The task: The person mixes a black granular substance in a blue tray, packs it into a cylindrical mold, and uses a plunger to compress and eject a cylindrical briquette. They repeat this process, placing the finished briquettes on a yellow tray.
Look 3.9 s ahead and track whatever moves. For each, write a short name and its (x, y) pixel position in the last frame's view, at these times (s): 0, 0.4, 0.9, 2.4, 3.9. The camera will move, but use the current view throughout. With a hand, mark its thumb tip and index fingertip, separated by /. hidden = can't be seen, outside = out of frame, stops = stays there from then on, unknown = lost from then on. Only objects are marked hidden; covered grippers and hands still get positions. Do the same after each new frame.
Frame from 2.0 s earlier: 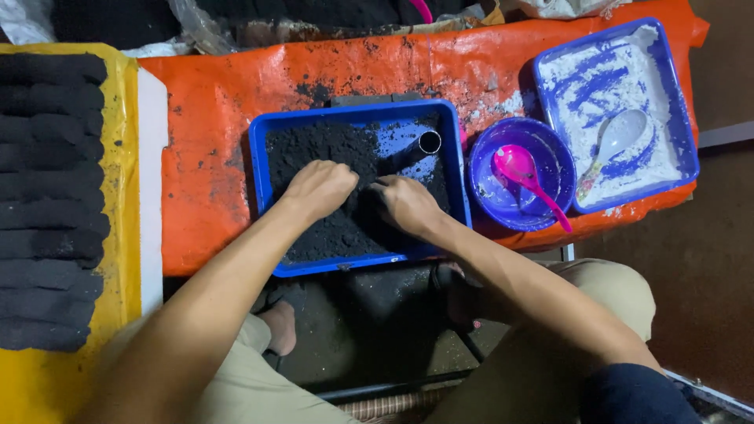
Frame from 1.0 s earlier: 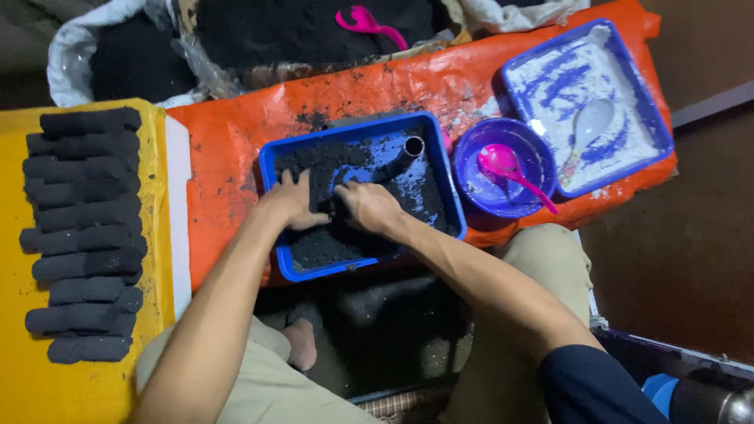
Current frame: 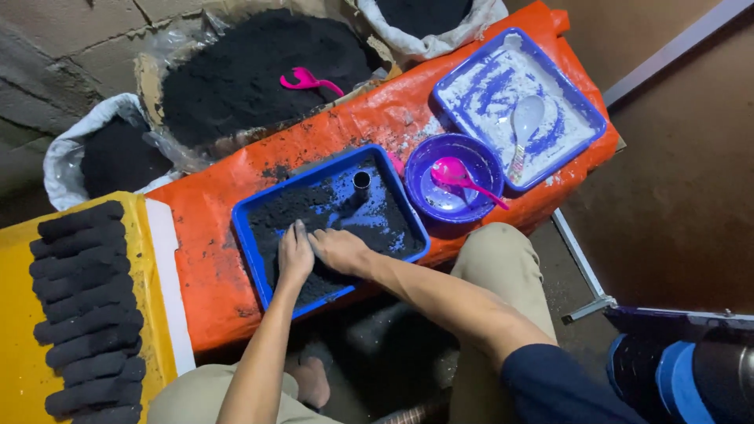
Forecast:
left hand: (298, 223)/(304, 223) (314, 239)/(305, 218) (330, 251)/(319, 230) (294, 228)/(287, 232) (320, 204)/(313, 196)
right hand: (319, 248)/(317, 244) (349, 271)/(346, 239) (342, 242)/(328, 229) (328, 220)/(321, 208) (309, 253)/(309, 249)

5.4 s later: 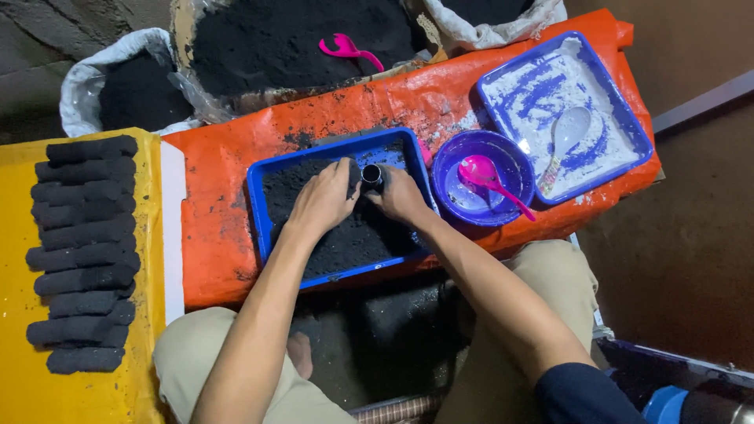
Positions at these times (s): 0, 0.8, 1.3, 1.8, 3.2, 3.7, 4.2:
left hand: (355, 188)/(348, 163) (370, 190)/(367, 148) (365, 184)/(365, 159) (376, 191)/(371, 151) (351, 217)/(349, 194) (368, 194)/(358, 164) (369, 191)/(360, 158)
right hand: (365, 193)/(369, 171) (367, 184)/(369, 183) (364, 193)/(374, 190) (372, 187)/(377, 189) (366, 201)/(371, 190) stops

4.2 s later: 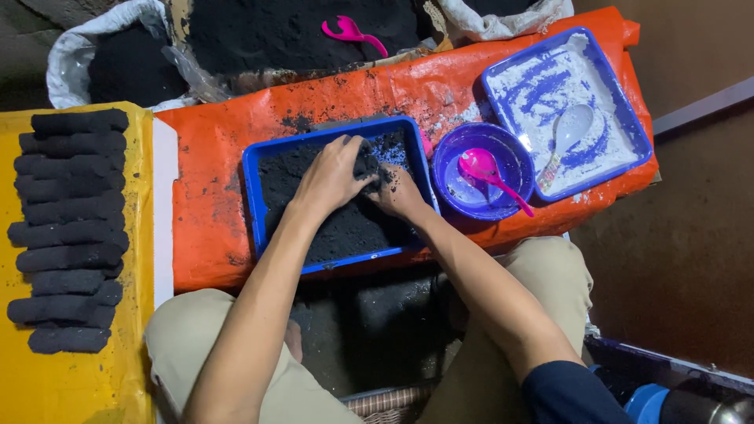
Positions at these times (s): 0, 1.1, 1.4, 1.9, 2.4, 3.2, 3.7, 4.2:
dark gray plunger rod: (342, 122) (342, 122) (342, 122) (342, 122) (342, 122) (323, 122) (318, 111) (390, 110)
left hand: (368, 177)/(360, 142) (367, 212)/(359, 175) (342, 202)/(340, 174) (374, 179)/(367, 156) (371, 178)/(367, 154) (369, 180)/(365, 157) (370, 180)/(366, 159) (382, 183)/(375, 167)
right hand: (364, 188)/(371, 181) (374, 176)/(380, 169) (367, 184)/(371, 169) (381, 114)/(388, 99) (364, 116)/(385, 115) (330, 118)/(354, 113) (331, 101)/(342, 90) (383, 89)/(389, 74)

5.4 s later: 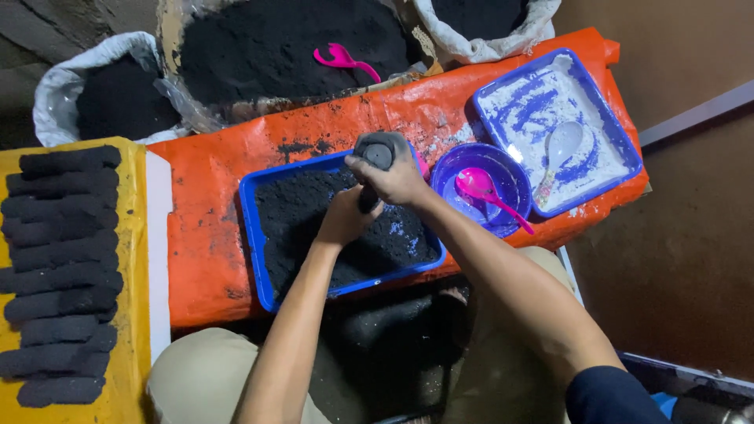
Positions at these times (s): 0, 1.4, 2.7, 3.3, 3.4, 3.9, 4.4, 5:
left hand: (383, 209)/(372, 202) (378, 193)/(376, 193) (387, 196)/(383, 200) (387, 196)/(380, 201) (385, 195)/(378, 199) (388, 201)/(380, 207) (388, 200)/(378, 209) (396, 207)/(387, 212)
right hand: (347, 160)/(356, 169) (349, 182)/(349, 167) (350, 168)/(358, 172) (345, 169)/(353, 168) (354, 181)/(355, 165) (351, 150)/(358, 175) (347, 153)/(354, 180) (341, 157)/(353, 182)

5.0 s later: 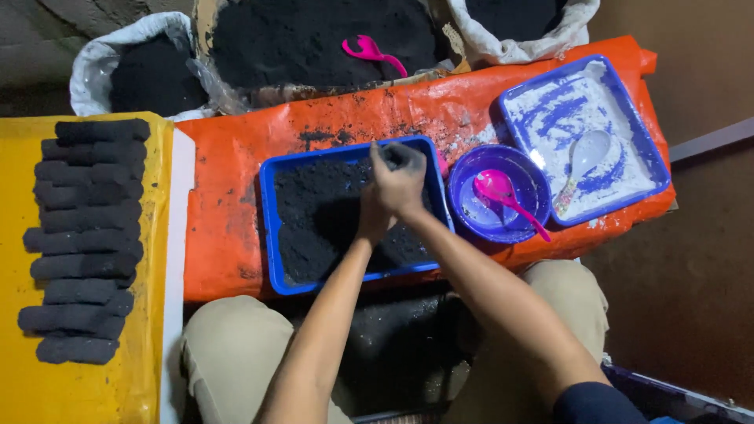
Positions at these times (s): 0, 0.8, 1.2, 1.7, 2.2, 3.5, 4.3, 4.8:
left hand: (413, 203)/(403, 207) (388, 193)/(384, 191) (414, 191)/(403, 183) (406, 187)/(396, 188) (415, 191)/(394, 195) (415, 204)/(407, 200) (397, 198)/(393, 197) (408, 190)/(399, 186)
right hand: (364, 144)/(374, 170) (369, 168)/(380, 177) (365, 166)/(383, 172) (369, 171)/(380, 174) (368, 165)/(379, 169) (361, 147)/(369, 171) (358, 159)/(369, 171) (358, 162)/(368, 179)

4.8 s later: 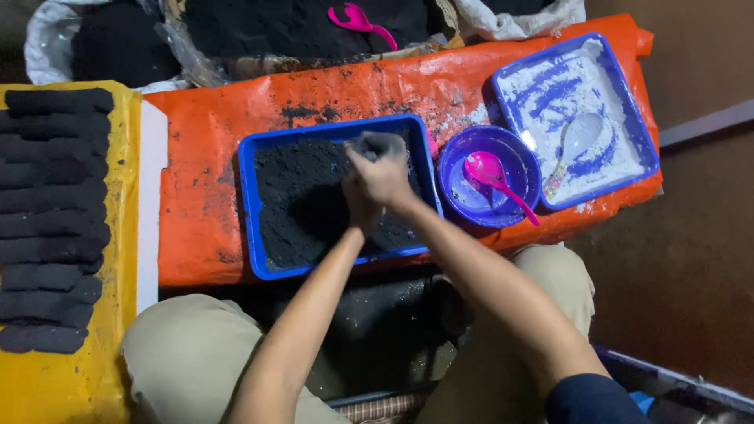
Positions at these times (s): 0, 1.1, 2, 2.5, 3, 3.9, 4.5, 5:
left hand: (396, 173)/(386, 169) (398, 176)/(391, 174) (396, 198)/(390, 182) (387, 193)/(380, 179) (399, 193)/(391, 183) (391, 185)/(383, 179) (379, 181)/(376, 179) (383, 176)/(374, 183)
right hand: (343, 144)/(353, 162) (336, 145)/(350, 157) (345, 138)/(360, 169) (331, 161)/(349, 170) (335, 137)/(344, 168) (340, 155)/(350, 156) (352, 131)/(360, 165) (351, 164)/(345, 147)

